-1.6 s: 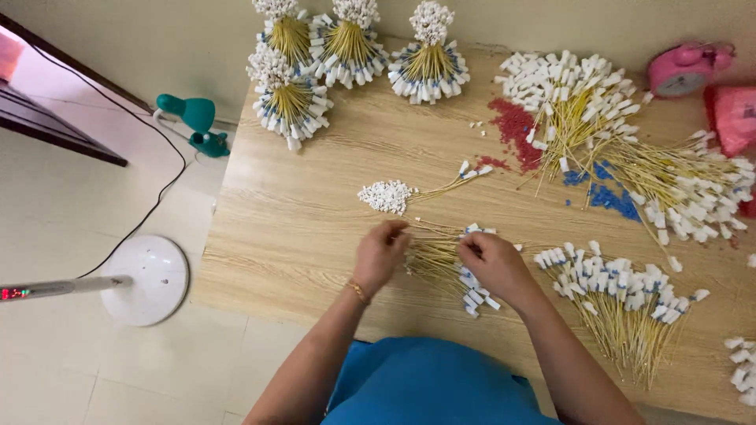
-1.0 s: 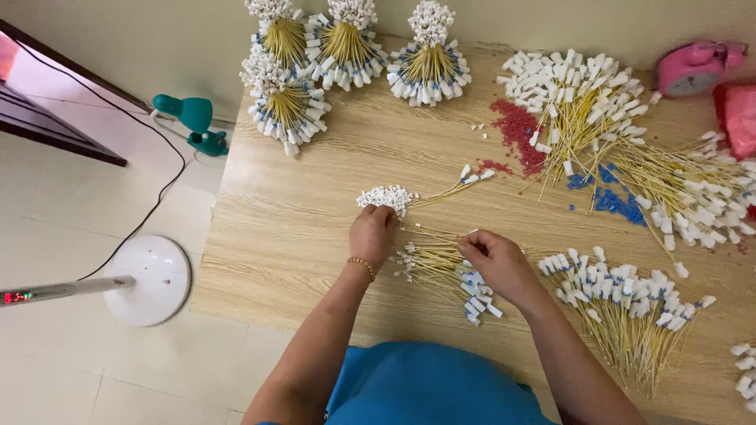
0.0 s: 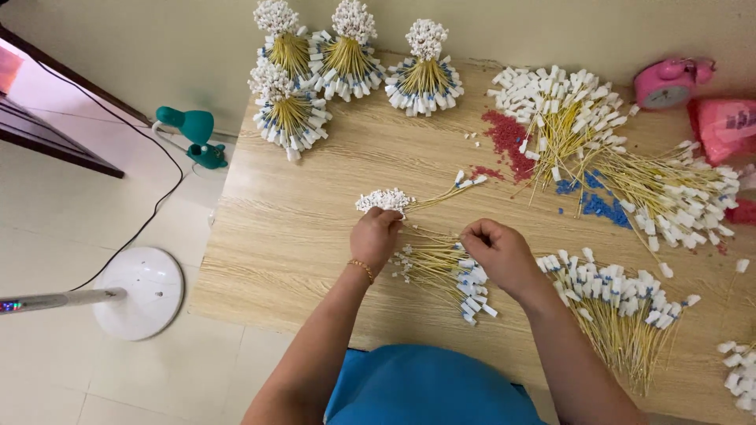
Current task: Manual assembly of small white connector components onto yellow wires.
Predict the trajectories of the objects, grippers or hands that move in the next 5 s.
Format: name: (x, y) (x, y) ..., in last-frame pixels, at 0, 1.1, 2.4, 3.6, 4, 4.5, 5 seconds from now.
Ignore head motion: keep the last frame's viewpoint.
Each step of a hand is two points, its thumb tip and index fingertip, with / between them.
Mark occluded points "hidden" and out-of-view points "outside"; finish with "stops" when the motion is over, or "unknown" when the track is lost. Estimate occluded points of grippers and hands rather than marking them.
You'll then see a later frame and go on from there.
left hand: (400, 221)/(399, 217) (431, 218)/(434, 216) (435, 225)/(450, 221) (436, 226)/(447, 224) (438, 228)/(446, 225) (426, 231)/(431, 224) (435, 234)/(441, 232)

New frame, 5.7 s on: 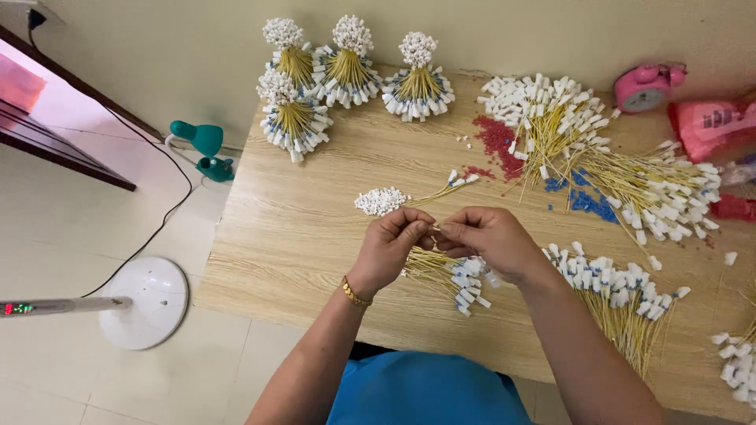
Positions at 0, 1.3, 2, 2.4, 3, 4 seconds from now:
left hand: (422, 223)/(430, 223) (409, 222)/(408, 202) (409, 224)/(412, 205) (407, 225)/(410, 206) (415, 225)/(419, 207) (422, 230)/(426, 211)
right hand: (448, 225)/(442, 232) (448, 225)/(441, 229) (442, 228)/(439, 230) (437, 228)/(437, 231) (438, 231)/(440, 231) (434, 236)/(435, 239)

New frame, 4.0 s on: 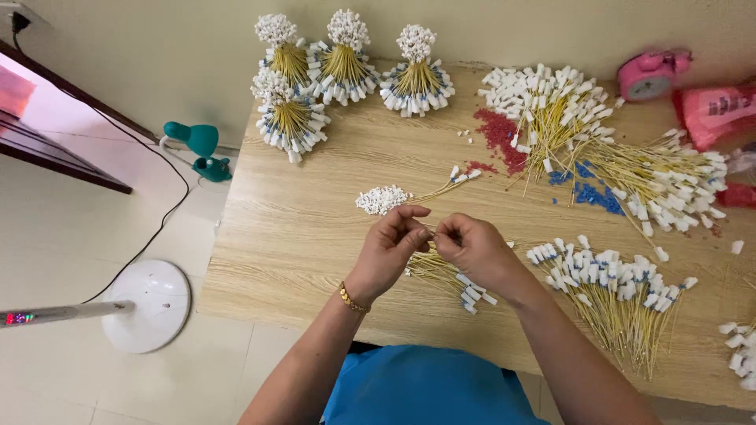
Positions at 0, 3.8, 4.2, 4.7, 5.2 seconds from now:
yellow wire with white and blue connector: hidden (446, 187) (461, 215) (450, 203) (431, 188)
left hand: (424, 232)/(427, 213) (303, 305)/(307, 283) (450, 222)/(449, 218) (432, 204)/(435, 205) (419, 191)/(422, 188)
right hand: (436, 238)/(437, 241) (468, 173)/(464, 164) (482, 223)/(475, 210) (453, 207)/(454, 194) (435, 191)/(434, 189)

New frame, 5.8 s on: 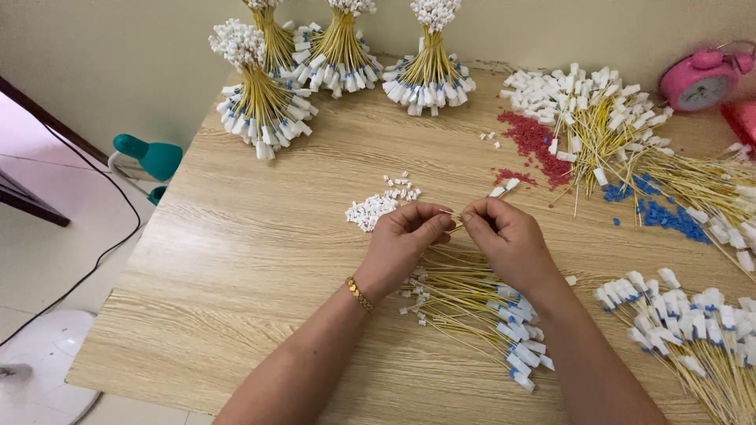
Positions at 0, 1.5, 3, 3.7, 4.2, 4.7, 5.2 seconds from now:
yellow wire with white and blue connector: (459, 221) (461, 199) (452, 208) (453, 207) (454, 210) (466, 213) hidden
left hand: (442, 219)/(448, 215) (409, 154)/(405, 150) (433, 207)/(440, 207) (426, 200)/(437, 194) (425, 197)/(439, 195) (432, 203)/(441, 200) (443, 225)/(444, 225)
right hand: (466, 219)/(464, 221) (463, 204)/(460, 206) (456, 211)/(454, 211) (457, 211)/(459, 213) (457, 213)/(461, 214) (454, 215)/(465, 210) (511, 181)/(512, 179)

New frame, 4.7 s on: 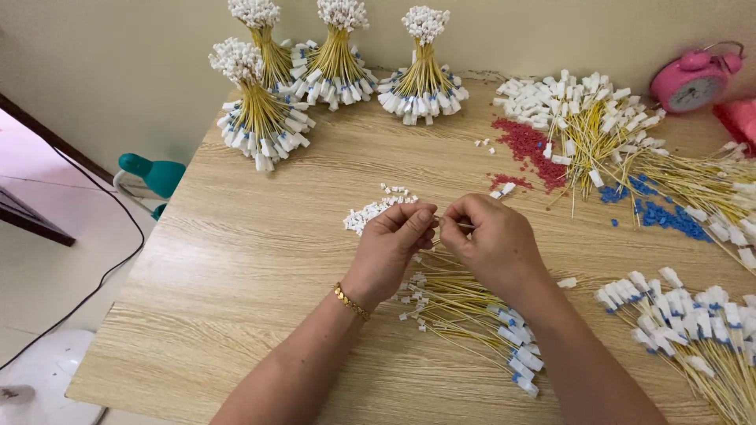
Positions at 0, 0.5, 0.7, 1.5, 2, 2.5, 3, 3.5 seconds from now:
yellow wire with white and blue connector: hidden (470, 216) (463, 222) (447, 225) (466, 218) (454, 217) stops
left hand: (423, 214)/(432, 211) (435, 236)/(436, 235) (429, 255)/(424, 256) (447, 236)/(444, 231) (430, 227)/(435, 232) (428, 217)/(439, 216) (429, 216)/(436, 222) (430, 215)/(433, 213)
right hand: (444, 225)/(455, 220) (500, 192)/(502, 189) (504, 201)/(500, 190) (470, 220)/(473, 206) (494, 220)/(497, 197) (461, 221)/(463, 222) (451, 225)/(450, 221) (452, 221)/(452, 222)

